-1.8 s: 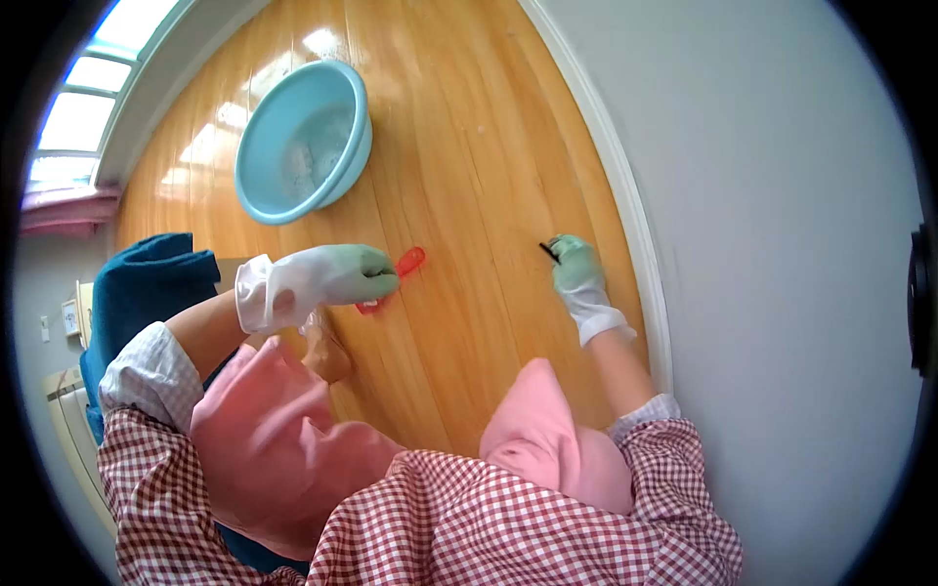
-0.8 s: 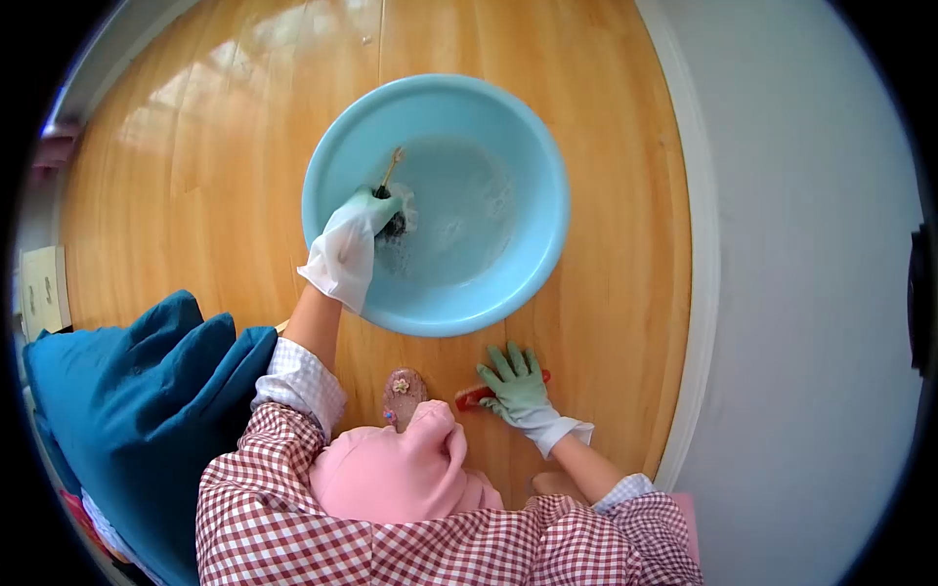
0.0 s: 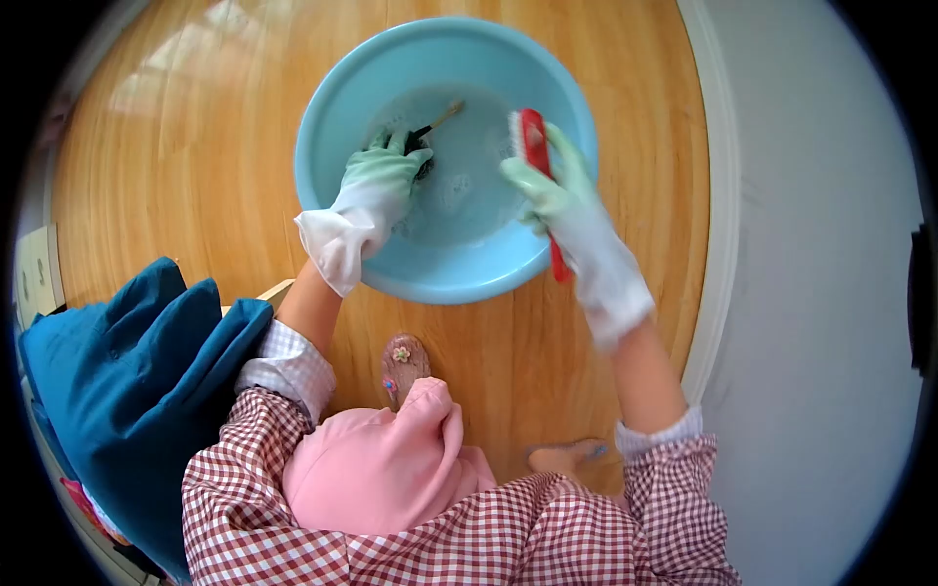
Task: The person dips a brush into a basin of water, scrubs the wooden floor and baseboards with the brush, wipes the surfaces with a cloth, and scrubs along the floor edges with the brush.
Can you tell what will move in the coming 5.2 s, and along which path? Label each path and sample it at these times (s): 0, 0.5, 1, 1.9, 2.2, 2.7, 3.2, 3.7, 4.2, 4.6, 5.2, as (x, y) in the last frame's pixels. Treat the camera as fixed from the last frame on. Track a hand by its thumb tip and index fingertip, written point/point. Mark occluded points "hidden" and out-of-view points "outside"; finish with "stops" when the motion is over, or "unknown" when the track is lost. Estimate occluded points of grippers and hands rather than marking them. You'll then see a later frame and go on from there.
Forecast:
red scrub brush: (539, 173) (463, 135) (525, 186) (623, 340) (639, 169) (635, 115) (634, 191) (610, 123) (541, 136) (533, 116) (418, 264)
light blue plastic basin: (446, 161) (442, 168) (417, 177) (413, 176) (402, 178) (402, 173) (389, 165) (383, 160) (377, 160) (369, 161) (316, 145)
left hand: (406, 176)/(424, 152) (395, 194)/(384, 160) (404, 198)/(391, 169) (479, 227)/(477, 197) (478, 246)/(472, 196) (472, 246)/(474, 190) (449, 248)/(456, 198) (441, 245)/(447, 200) (426, 247)/(436, 206) (415, 243)/(428, 204) (382, 184)/(388, 153)
right hand: (531, 168)/(549, 136) (480, 165)/(483, 130) (548, 230)/(556, 177) (624, 359)/(631, 331) (639, 205)/(644, 178) (638, 132)/(642, 118) (636, 219)/(640, 197) (617, 117)/(585, 149) (552, 161)/(552, 134) (547, 147)/(545, 120) (449, 283)/(431, 260)

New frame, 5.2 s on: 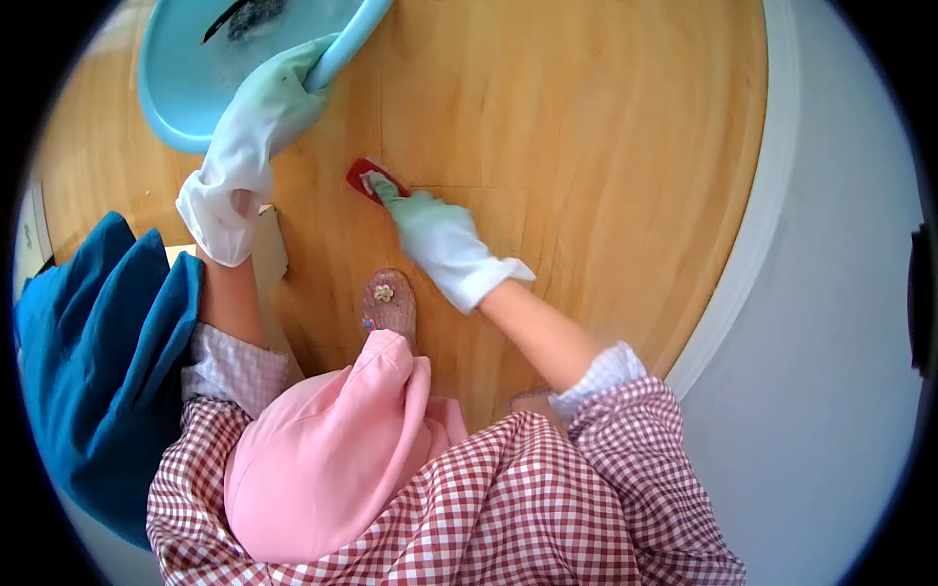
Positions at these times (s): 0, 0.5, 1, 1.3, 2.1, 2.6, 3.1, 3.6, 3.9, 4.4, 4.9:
red scrub brush: (378, 185) (381, 122) (395, 63) (406, 43) (414, 307) (375, 201) (344, 101) (395, 178) (383, 184) (326, 260) (325, 311)
light blue plastic basin: (242, 44) (255, 72) (274, 37) (280, 14) (372, 46) (412, 27) outside stops
left hand: (320, 86)/(334, 43) (256, 156)/(259, 137) (290, 64)/(303, 45) (272, 51)/(283, 36) (363, 120)/(368, 113) (417, 131)/(419, 126) (386, 388)/(386, 373) (356, 440)/(354, 429) (356, 443)/(353, 431) (356, 435)/(355, 423) (359, 426)/(358, 415)
right hand: (416, 215)/(394, 182) (428, 160)/(395, 127) (422, 97)/(434, 106) (416, 84)/(449, 84) (434, 295)/(447, 280) (400, 179)/(410, 162) (320, 146)/(351, 135) (381, 233)/(367, 213) (385, 236)/(350, 233) (337, 301)/(325, 292) (343, 333)/(334, 327)

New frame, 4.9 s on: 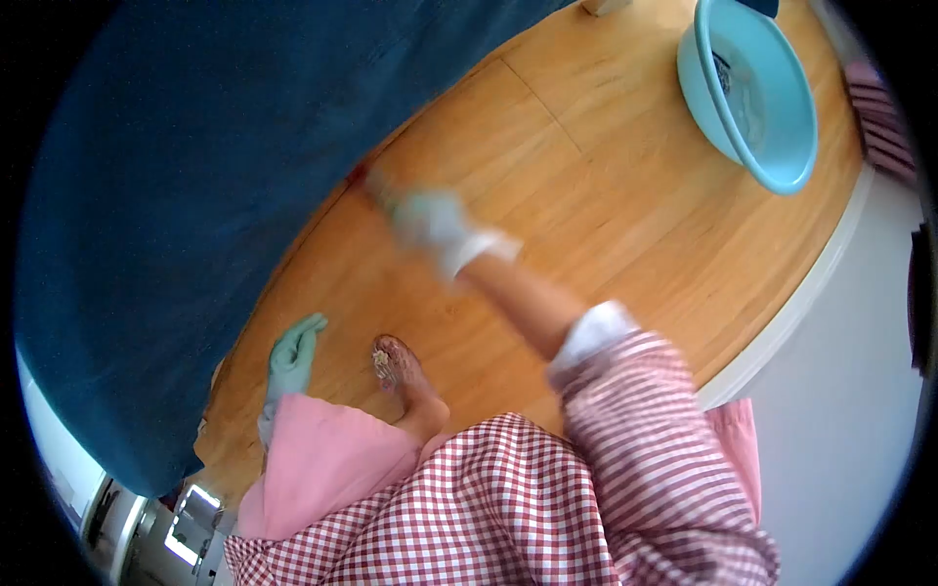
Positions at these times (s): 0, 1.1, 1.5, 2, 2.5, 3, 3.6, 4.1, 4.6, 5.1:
red scrub brush: (368, 180) (584, 293) stops
small white cloth: hidden (728, 83) (729, 88) (696, 46) (380, 174) (407, 165) (237, 391) (230, 383) (521, 91) (626, 226)
right hand: (403, 211)/(393, 197) (755, 98)/(753, 97) (743, 90)/(745, 82) (704, 56)/(697, 42) (369, 195)/(369, 182) (394, 182)/(394, 164) (255, 402)/(231, 392) (241, 390)/(228, 378) (510, 111)/(522, 81) (608, 237)/(630, 216)

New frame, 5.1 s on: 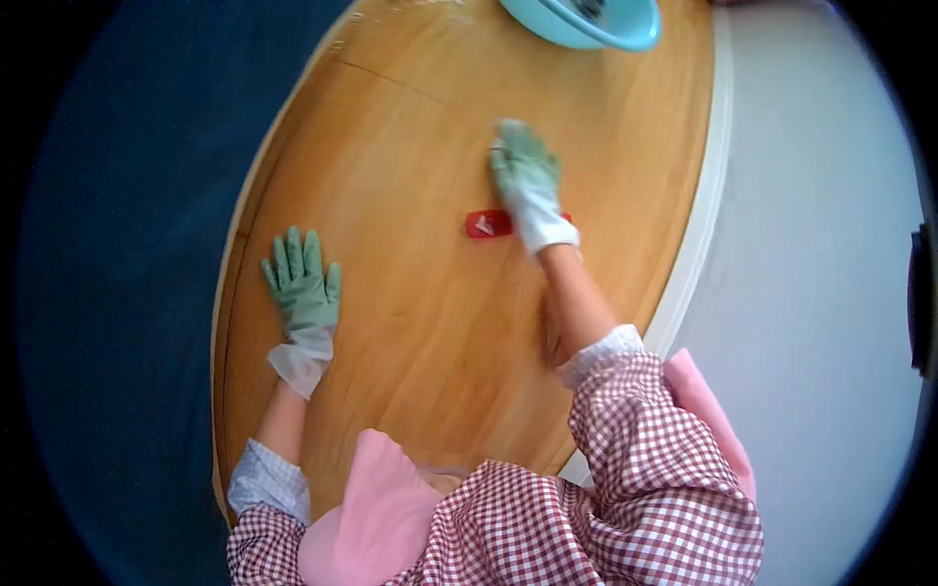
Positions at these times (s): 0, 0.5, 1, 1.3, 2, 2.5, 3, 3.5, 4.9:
small white cloth: (509, 132) (594, 259) (656, 270) (617, 344) (493, 525) (554, 464) (503, 516) (453, 570) outside
left hand: (326, 268)/(307, 235) (336, 276)/(318, 245) (330, 295)/(312, 264) (325, 299)/(307, 268) (294, 267)/(291, 238) (434, 433)/(442, 409) (374, 462)/(374, 439) (458, 551)/(465, 529) (423, 570)/(432, 570)
right hand: (497, 149)/(508, 123) (579, 268)/(589, 252) (647, 269)/(657, 265) (605, 344)/(621, 346) (487, 521)/(498, 523) (538, 460)/(563, 465) (482, 514)/(506, 520) (444, 565)/(453, 567) outside

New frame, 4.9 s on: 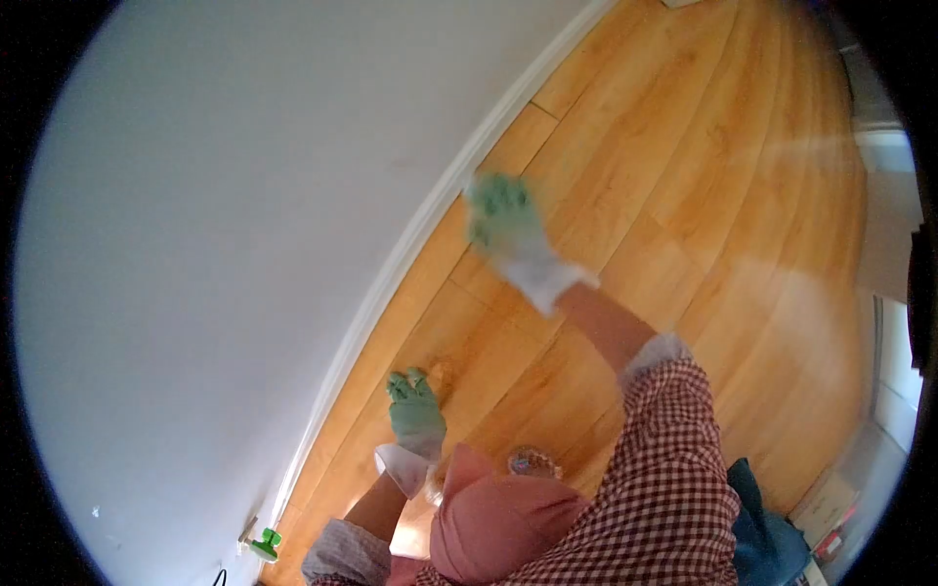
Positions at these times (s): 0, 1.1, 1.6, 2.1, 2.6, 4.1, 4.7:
small white cloth: (478, 188) (670, 244) (615, 177) (605, 178) (660, 9) (675, 139) (639, 85)
left hand: (424, 405)/(410, 371) (424, 373)/(425, 351) (438, 370)/(432, 348) (427, 356)/(407, 319) (560, 141)/(554, 109) outside (788, 157)/(787, 125)
right hand: (477, 212)/(477, 179) (640, 264)/(654, 249) (599, 213)/(609, 174) (619, 219)/(608, 182) (653, 17)/(656, 6) (675, 163)/(676, 131) (659, 88)/(655, 95)

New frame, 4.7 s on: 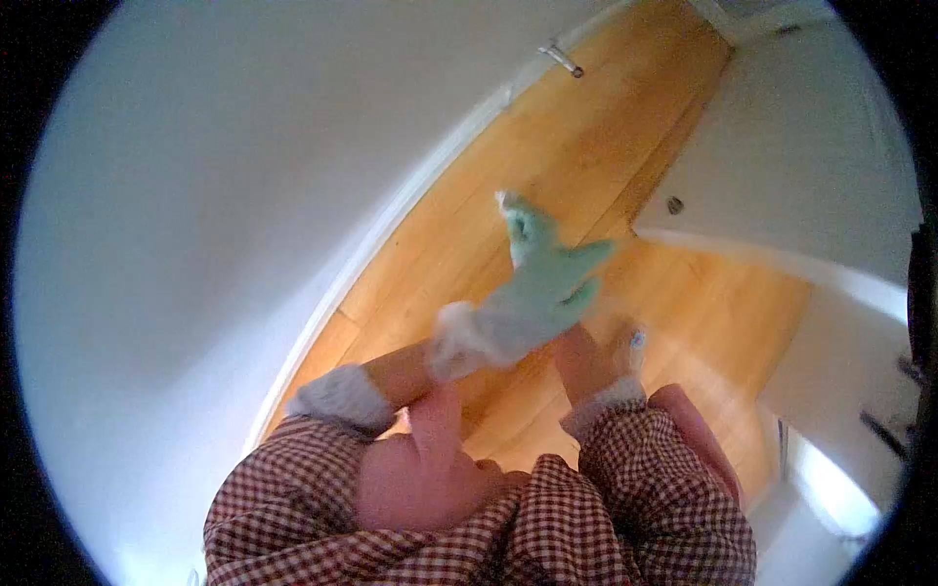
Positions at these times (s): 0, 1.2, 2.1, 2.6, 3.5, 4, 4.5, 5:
small white cloth: (504, 201) (332, 314) (504, 114) (407, 202) (349, 281) (284, 396) (275, 419) (293, 369)
left hand: (572, 307)/(591, 276) (356, 493)/(351, 484) (469, 441)/(462, 433) (451, 446)/(448, 436) (514, 487)/(518, 474) (538, 502)/(540, 493) (515, 502)/(520, 494) (467, 453)/(468, 446)
right hand: (518, 207)/(519, 207) (327, 317)/(325, 316) (506, 102)/(502, 96) (402, 187)/(402, 191) (337, 268)/(340, 270) (284, 388)/(287, 395) (275, 419)/(283, 418) (299, 359)/(293, 364)

